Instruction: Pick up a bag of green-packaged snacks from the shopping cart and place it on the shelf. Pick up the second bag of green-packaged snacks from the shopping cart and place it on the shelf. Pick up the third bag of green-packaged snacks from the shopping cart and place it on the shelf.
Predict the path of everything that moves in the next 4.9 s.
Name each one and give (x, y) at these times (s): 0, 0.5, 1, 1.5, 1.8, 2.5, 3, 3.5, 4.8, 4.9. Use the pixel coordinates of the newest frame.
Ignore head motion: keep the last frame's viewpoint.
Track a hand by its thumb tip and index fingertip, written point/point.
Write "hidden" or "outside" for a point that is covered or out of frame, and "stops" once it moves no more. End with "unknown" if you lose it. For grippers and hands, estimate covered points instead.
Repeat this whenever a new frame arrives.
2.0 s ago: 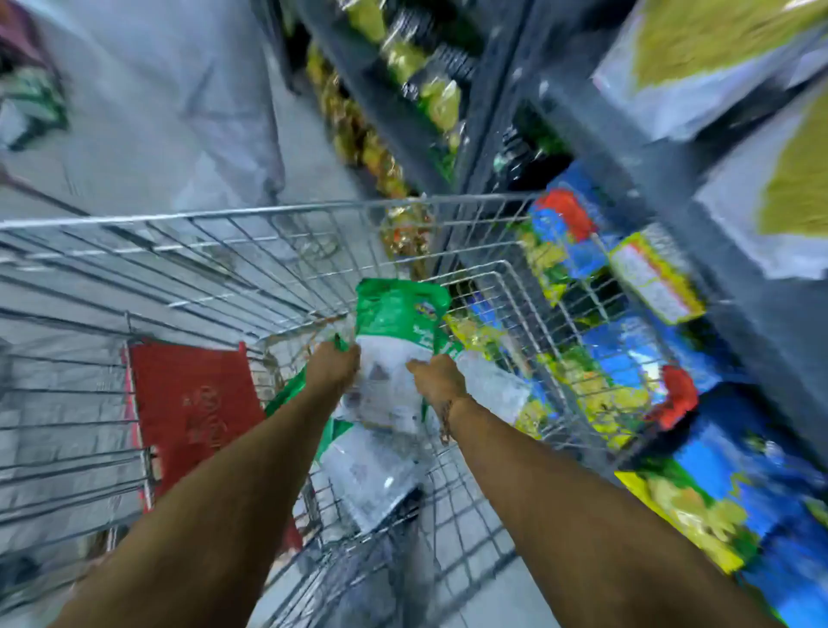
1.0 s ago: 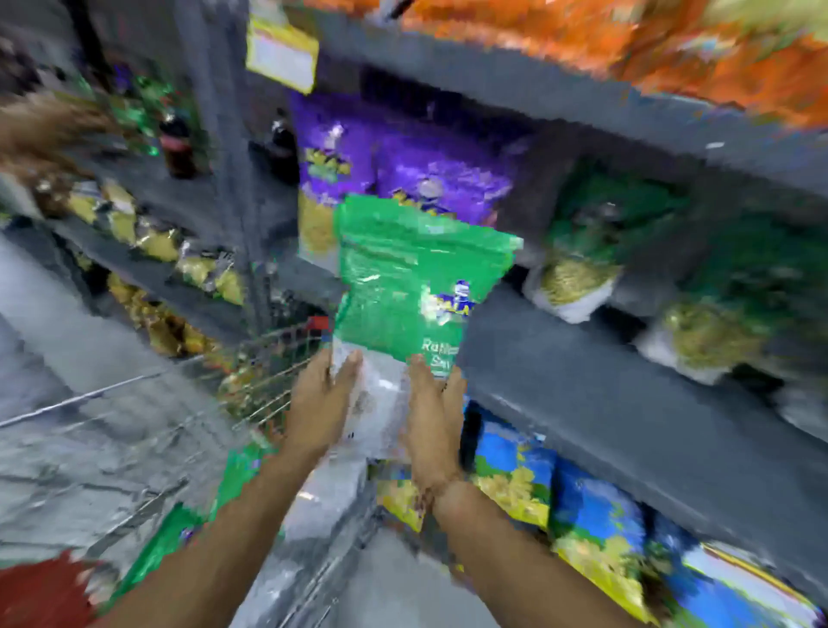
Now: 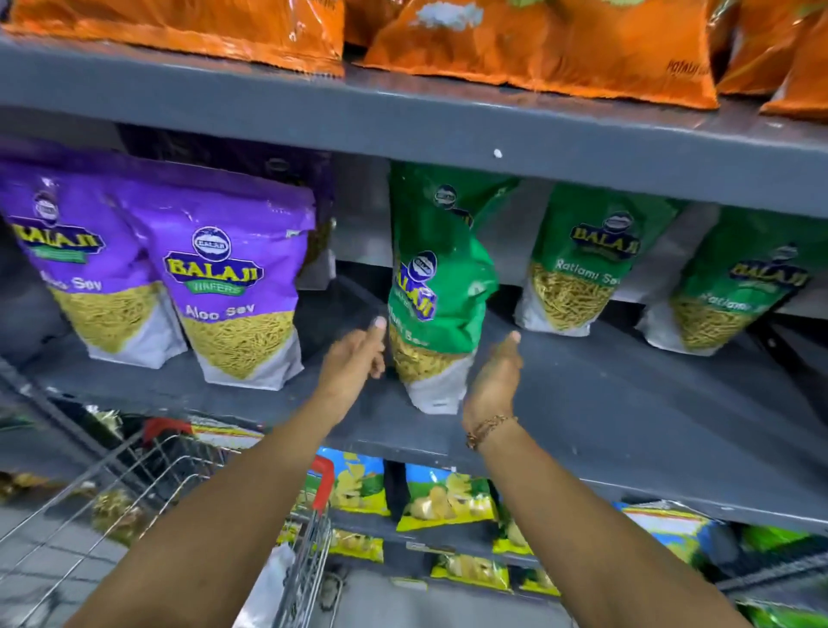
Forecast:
green Balaji Ratlami Sev bag: (437, 311) (436, 300) (408, 309) stops
green Balaji Ratlami Sev bag: (188, 627) (188, 627) (188, 627) outside (132, 589) (574, 386) (624, 331) (641, 328) hidden hidden
left hand: (378, 315)/(382, 349) (425, 328)/(401, 335) (123, 589)/(155, 584) outside/(228, 624) (156, 602)/(168, 612) (542, 431)/(505, 400) (531, 321)/(541, 344) (577, 330)/(575, 334) unknown
right hand: (503, 331)/(483, 334) (491, 328)/(463, 324) (150, 521)/(152, 534) (201, 596)/(200, 590) (185, 541)/(181, 539) (609, 424)/(621, 420) (664, 383)/(666, 401) (711, 374)/(656, 364) outside outside

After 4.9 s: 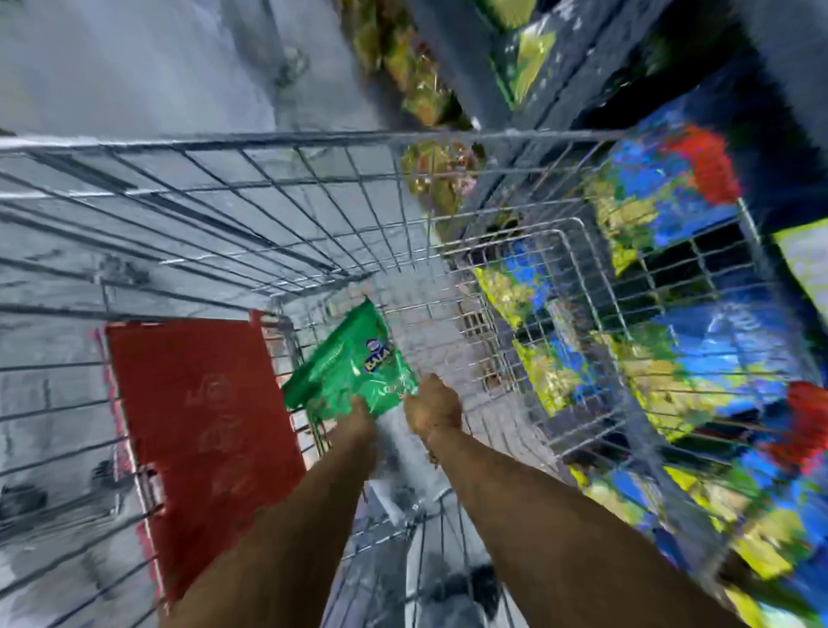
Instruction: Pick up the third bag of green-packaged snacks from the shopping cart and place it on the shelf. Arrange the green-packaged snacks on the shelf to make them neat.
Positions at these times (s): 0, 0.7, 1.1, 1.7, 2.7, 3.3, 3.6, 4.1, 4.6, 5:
green Balaji Ratlami Sev bag: (373, 391) outside hidden hidden hidden hidden hidden hidden hidden hidden
left hand: (361, 386)/(369, 414) outside unknown
right hand: (414, 393)/(423, 390) outside unknown

